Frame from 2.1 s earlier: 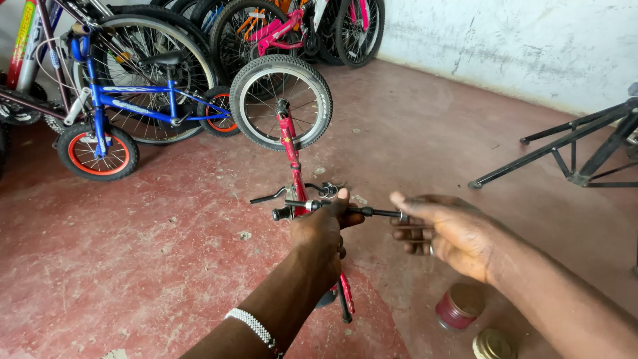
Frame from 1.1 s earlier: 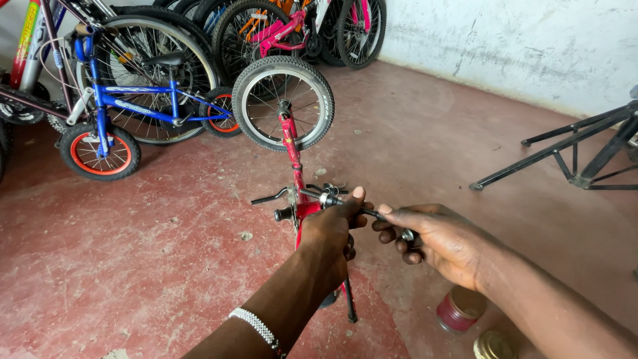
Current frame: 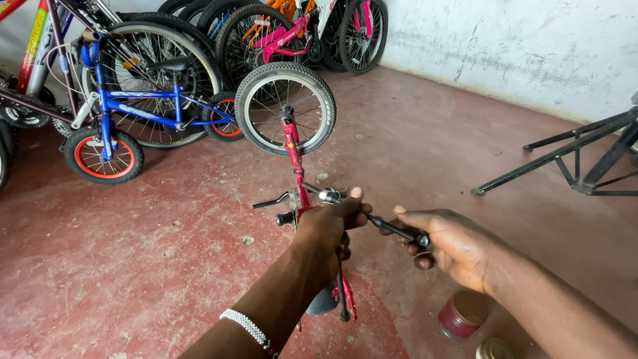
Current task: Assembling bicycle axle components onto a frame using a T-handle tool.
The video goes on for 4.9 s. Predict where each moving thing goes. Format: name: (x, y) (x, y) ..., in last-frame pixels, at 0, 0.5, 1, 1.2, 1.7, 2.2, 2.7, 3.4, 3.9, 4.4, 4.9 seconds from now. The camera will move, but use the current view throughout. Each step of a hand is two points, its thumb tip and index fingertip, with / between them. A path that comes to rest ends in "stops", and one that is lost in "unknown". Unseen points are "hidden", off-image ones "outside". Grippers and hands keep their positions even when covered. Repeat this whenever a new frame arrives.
black threaded axle: (359, 211) (359, 214) (350, 211) (353, 211) (351, 210) (350, 209) (358, 206) (342, 207) (335, 207) (334, 206) (330, 208)
long steel axle with end nuts: (341, 289) (353, 284) (337, 290) (338, 290) (335, 289) (342, 291) (353, 281) (338, 285) (331, 287) stops
black cone nut: (377, 221) (370, 235) (367, 234) (369, 234) (370, 235) (372, 232) (381, 220) (369, 222) stops
silver axle nut: (327, 196) (342, 187) (330, 186) (334, 184) (329, 185) (326, 186) (327, 189) (313, 191) (309, 193) (307, 193) (301, 197)
left hand: (360, 192)/(362, 208) (373, 202)/(373, 201) (358, 200)/(357, 203) (363, 200)/(359, 210) (361, 199)/(356, 205) (360, 195)/(352, 204) (355, 185)/(363, 206) (349, 193)/(342, 202) (348, 196)/(335, 205) (346, 191)/(336, 201) (341, 193)/(335, 203)
right hand: (397, 212)/(395, 228) (374, 218)/(377, 235) (404, 194)/(384, 224) (385, 197)/(367, 231) (404, 186)/(404, 232) (397, 193)/(388, 223) (388, 209)/(385, 232) (392, 185)/(390, 240) (408, 179)/(399, 238) (396, 185)/(383, 237) (382, 191)/(376, 227)

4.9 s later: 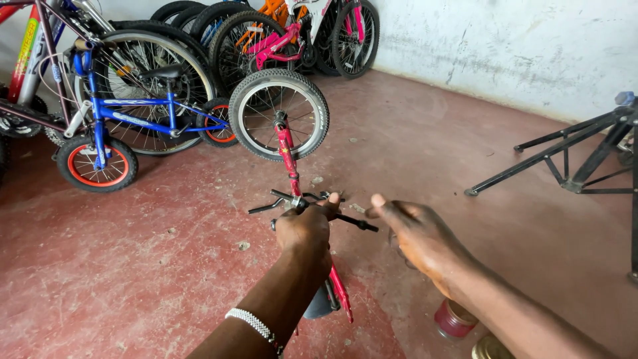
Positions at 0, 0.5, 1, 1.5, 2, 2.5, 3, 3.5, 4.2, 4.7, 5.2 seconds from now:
black threaded axle: (326, 211) (331, 212) (332, 216) (330, 213) (355, 211) (359, 228) (357, 226) (361, 233) (362, 234) (366, 234) (368, 235)
long steel axle with end nuts: (330, 291) (335, 292) (333, 295) (330, 294) (345, 292) (278, 230) hidden hidden hidden hidden hidden
black cone nut: (362, 224) (370, 227) (368, 239) (370, 233) (397, 216) (399, 211) (386, 199) (386, 213) (390, 215) (394, 216) (398, 216)
silver axle nut: (297, 201) (303, 201) (304, 198) (301, 198) (321, 207) hidden hidden hidden hidden hidden hidden
left hand: (336, 197)/(330, 206) (341, 197)/(330, 209) (341, 197)/(330, 209) (339, 198)/(330, 209) (352, 198)/(358, 218) (378, 228)/(351, 243) (373, 217)/(377, 240) (372, 231)/(372, 253) (370, 232)/(368, 254) (372, 233)/(371, 256) (375, 235)/(372, 257)
right hand: (376, 194)/(371, 229) (378, 212)/(377, 214) (384, 207)/(374, 235) (384, 192)/(387, 241) (400, 204)/(393, 227) (399, 200)/(397, 226) (398, 220)/(393, 225) (398, 224)/(401, 230) (404, 205)/(400, 226) (407, 199)/(392, 225) (403, 201)/(389, 220)

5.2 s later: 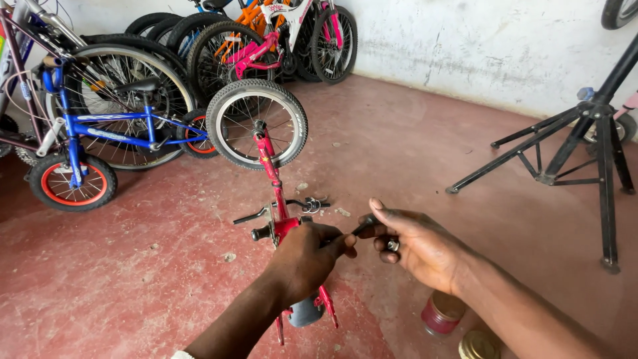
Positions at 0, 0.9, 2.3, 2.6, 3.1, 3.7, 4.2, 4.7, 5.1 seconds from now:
black threaded axle: (343, 240) (345, 245) (340, 248) (343, 251) (345, 251) (343, 254) stops
silver axle nut: (393, 245) hidden hidden hidden (408, 250) hidden hidden hidden (414, 250)
black cone nut: (371, 220) (375, 228) (370, 232) (377, 233) (379, 233) (378, 236) (379, 237) (378, 237) (382, 233)
left hand: (349, 241)/(348, 262) (348, 243)/(341, 264) (337, 246)/(342, 265) (337, 249)/(347, 267) (352, 242)/(350, 271) stops
right hand: (375, 205)/(362, 224) (370, 226)/(364, 224) (373, 234)/(365, 227) (368, 214)/(372, 242) (371, 212)/(375, 240) (379, 238)/(372, 227) (378, 237)/(375, 229) (378, 236)/(378, 233) (374, 211)/(379, 242)

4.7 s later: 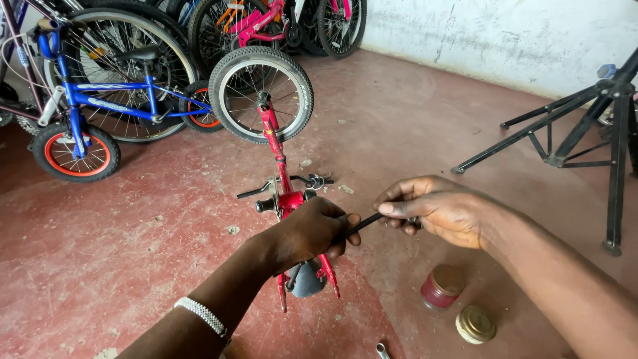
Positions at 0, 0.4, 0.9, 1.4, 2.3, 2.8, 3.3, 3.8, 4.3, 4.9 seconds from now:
black threaded axle: (346, 233) (347, 232) (344, 230) (337, 231) (318, 201) (328, 211) (375, 189) (402, 194) (382, 185) (348, 200)
long steel axle with end nuts: (294, 274) (299, 273) (304, 271) (318, 274) (292, 263) (315, 259) (335, 238) (358, 214) (337, 177) (296, 207)
black cone nut: (385, 212) (389, 209) (392, 203) (394, 193) (411, 222) (378, 239) hidden hidden hidden hidden
silver axle nut: hidden hidden hidden (308, 254) (331, 237) (343, 228) (386, 194) (401, 193) (386, 186) (377, 193)
left hand: (356, 220)/(356, 249) (357, 217)/(357, 248) (358, 212)/(355, 239) (360, 205)/(358, 229) (312, 186)/(320, 201) (306, 189)/(309, 199) (315, 197)/(325, 173) (316, 171)/(311, 159) (344, 174)/(356, 169) (351, 208)/(348, 208)
right hand: (385, 211)/(385, 208) (382, 185)/(385, 218) (391, 213)/(383, 197) (393, 208)/(385, 188) (384, 189)/(383, 206) (344, 214)/(351, 233) (392, 190)/(393, 202) (409, 192)/(401, 201) (394, 175)/(387, 195) (399, 186)/(392, 181)

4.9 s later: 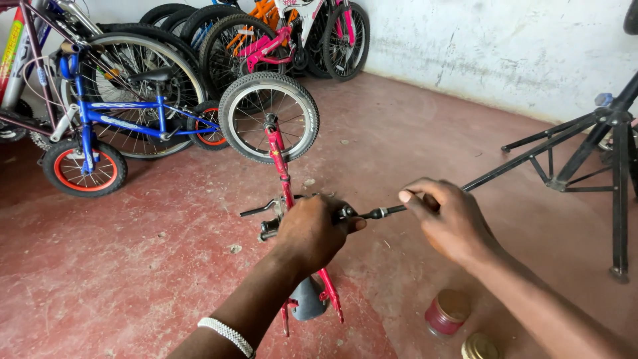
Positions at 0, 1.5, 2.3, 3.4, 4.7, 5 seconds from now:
black threaded axle: (354, 218) (334, 214) (335, 218) (336, 227) stops
long steel axle with end nuts: (304, 224) hidden hidden hidden (273, 247) (270, 250)
silver axle nut: (383, 212) (368, 202) (372, 206) (378, 221) stops
left hand: (357, 227)/(354, 227) (345, 218)/(336, 219) (348, 222)/(337, 225) (351, 231)/(340, 231) (346, 235)/(339, 235) (346, 235)/(338, 236)
right hand: (404, 206)/(397, 202) (395, 220)/(379, 218) (395, 235)/(369, 189) (403, 231)/(378, 209) (403, 225)/(387, 221) (404, 229)/(393, 227)

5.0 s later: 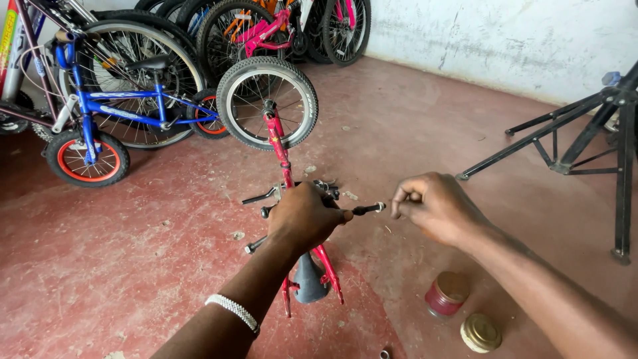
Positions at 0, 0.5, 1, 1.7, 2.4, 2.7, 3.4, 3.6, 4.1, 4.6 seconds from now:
black threaded axle: (332, 215) (329, 213) (336, 214) (346, 215) (346, 218) (348, 220) (344, 217) (342, 219) (348, 217) (341, 209)
long steel axle with end nuts: (269, 235) (256, 240) (286, 222) (327, 199) (330, 202) (331, 204) (326, 205) (323, 205) (330, 203) (321, 201)
silver axle nut: hidden hidden hidden (417, 217) (420, 215) (419, 214) (418, 212) (428, 207) hidden hidden
silver axle nut: (381, 206) (380, 202) (391, 204) (400, 201) (398, 201) (399, 203) (399, 200) (410, 196) (418, 202) (425, 208)
left hand: (345, 219)/(338, 220) (346, 216)/(337, 218) (350, 215)/(341, 217) (354, 223)/(347, 224) (354, 221)/(347, 226) (351, 220)/(344, 226) (347, 217)/(343, 231) (339, 214)/(341, 231) (356, 221)/(354, 223) (345, 217)/(346, 214)
right hand: (404, 213)/(393, 211) (409, 205)/(388, 192) (399, 184)/(401, 214) (395, 188)/(393, 198) (398, 198)/(394, 198) (401, 205)/(393, 196) (403, 202)/(394, 194) (410, 191)/(403, 189) (368, 194)/(375, 209) (409, 193)/(400, 196)

